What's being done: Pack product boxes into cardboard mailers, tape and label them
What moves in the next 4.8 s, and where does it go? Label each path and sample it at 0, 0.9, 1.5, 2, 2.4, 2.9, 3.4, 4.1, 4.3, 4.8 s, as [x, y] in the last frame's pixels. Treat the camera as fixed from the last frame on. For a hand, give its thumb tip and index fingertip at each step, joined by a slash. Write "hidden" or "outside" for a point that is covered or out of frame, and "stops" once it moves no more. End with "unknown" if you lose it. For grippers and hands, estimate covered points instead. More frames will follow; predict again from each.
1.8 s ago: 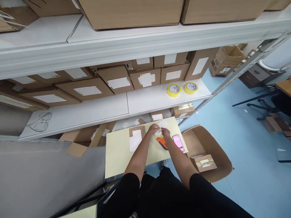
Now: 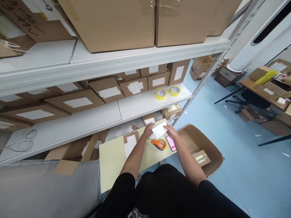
white adhesive label: [160, 130] [118, 144] [120, 142] [130, 148] [136, 142] [139, 141] [111, 148] [37, 196] [40, 192] [112, 151]
white label backing paper: hidden hidden hidden hidden hidden [141, 133] [125, 145] [74, 158] hidden hidden
right hand: [163, 126]/[163, 126] [132, 148]/[132, 148] [132, 147]/[133, 148] [133, 147]/[134, 147] [138, 146]/[139, 147] [146, 140]/[148, 140] [128, 143]/[131, 139] [75, 156]/[80, 153] [78, 157]/[84, 156] [112, 158]/[116, 158]

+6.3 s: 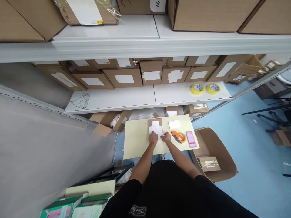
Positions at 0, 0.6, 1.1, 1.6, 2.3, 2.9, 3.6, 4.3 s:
small brown cardboard mailer: [156, 127] [156, 126] [144, 129] [151, 125] [205, 134] [200, 152] stops
left hand: [157, 135]/[156, 135] [160, 137]/[158, 129] [141, 135]/[138, 131] unknown
right hand: [160, 136]/[164, 135] [160, 136]/[161, 130] [150, 134]/[152, 131] [152, 137]/[152, 131] [224, 152]/[224, 146] [262, 172]/[261, 169] [237, 147]/[236, 142] [180, 127]/[181, 120]

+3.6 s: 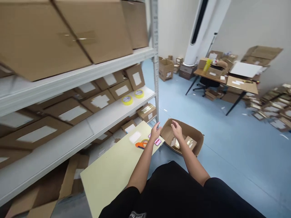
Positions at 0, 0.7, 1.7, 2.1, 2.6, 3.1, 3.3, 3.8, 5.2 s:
orange and blue tape dispenser: [142, 145] [142, 145] [145, 146] [136, 141] [108, 148] [100, 156] [99, 158] [94, 159] [110, 117]
left hand: [161, 127]/[160, 122] [109, 151]/[107, 145] [132, 158]/[130, 155] [120, 152]/[120, 149] [91, 160]/[94, 153] [84, 168]/[90, 166] [83, 168]/[90, 166] [68, 173]/[80, 166] [86, 153]/[78, 147]
right hand: [172, 125]/[172, 121] [125, 141]/[125, 134] [145, 150]/[146, 146] [137, 145]/[138, 139] [111, 157]/[116, 147] [106, 161]/[109, 152] [105, 164]/[109, 154] [103, 163]/[105, 153] [114, 119]/[111, 115]

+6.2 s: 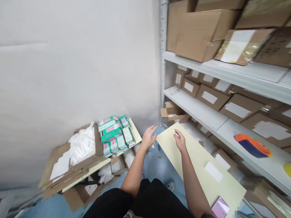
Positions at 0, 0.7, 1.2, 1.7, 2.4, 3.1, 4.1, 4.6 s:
green product box with white lid: [111, 131] [111, 131] [112, 133] [111, 134] [110, 134] [108, 135] [127, 128] [181, 140]
left hand: [155, 133]/[157, 127] [107, 133]/[105, 128] [108, 141]/[103, 139] [105, 141]/[103, 140] [105, 136]/[106, 131] [105, 138]/[102, 132] [123, 127]/[124, 124] [180, 140]/[180, 135]
right hand: [174, 133]/[174, 129] [118, 127]/[120, 122] [118, 129]/[120, 125] [117, 134]/[119, 132] [114, 138]/[116, 134] [110, 136]/[110, 131] [128, 127]/[130, 124] [184, 143]/[185, 139]

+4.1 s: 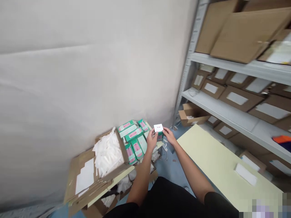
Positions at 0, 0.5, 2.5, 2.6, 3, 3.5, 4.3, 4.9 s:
green product box with white lid: [159, 131] [224, 143] [204, 130] [210, 136] [212, 138] stops
left hand: [157, 132]/[155, 128] [221, 142]/[217, 137] [204, 133]/[203, 127] [208, 138]/[209, 132] [216, 133]/[212, 136] [213, 137]/[216, 136] [208, 141]/[214, 137] [208, 142]/[214, 137]
right hand: [162, 130]/[161, 128] [227, 146]/[224, 141] [204, 135]/[204, 131] [208, 141]/[209, 137] [209, 144]/[212, 141] [211, 142]/[214, 142] [210, 140]/[213, 140] [228, 129]/[235, 131]

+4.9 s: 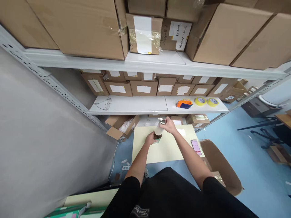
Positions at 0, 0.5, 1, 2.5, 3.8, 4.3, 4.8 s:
white tumbler: [160, 127] [168, 123] [168, 118] [173, 115] [159, 131] [160, 132] [159, 134]
left hand: [157, 142]/[156, 133] [164, 127]/[160, 115] [173, 115]/[167, 108] [178, 114]/[165, 101] [161, 130]/[163, 124] [161, 134]/[162, 128] [160, 140]/[161, 136]
right hand: [160, 126]/[164, 123] [167, 114]/[173, 113] [171, 130]/[171, 111] [174, 127]/[182, 110] [163, 136]/[164, 134] unknown

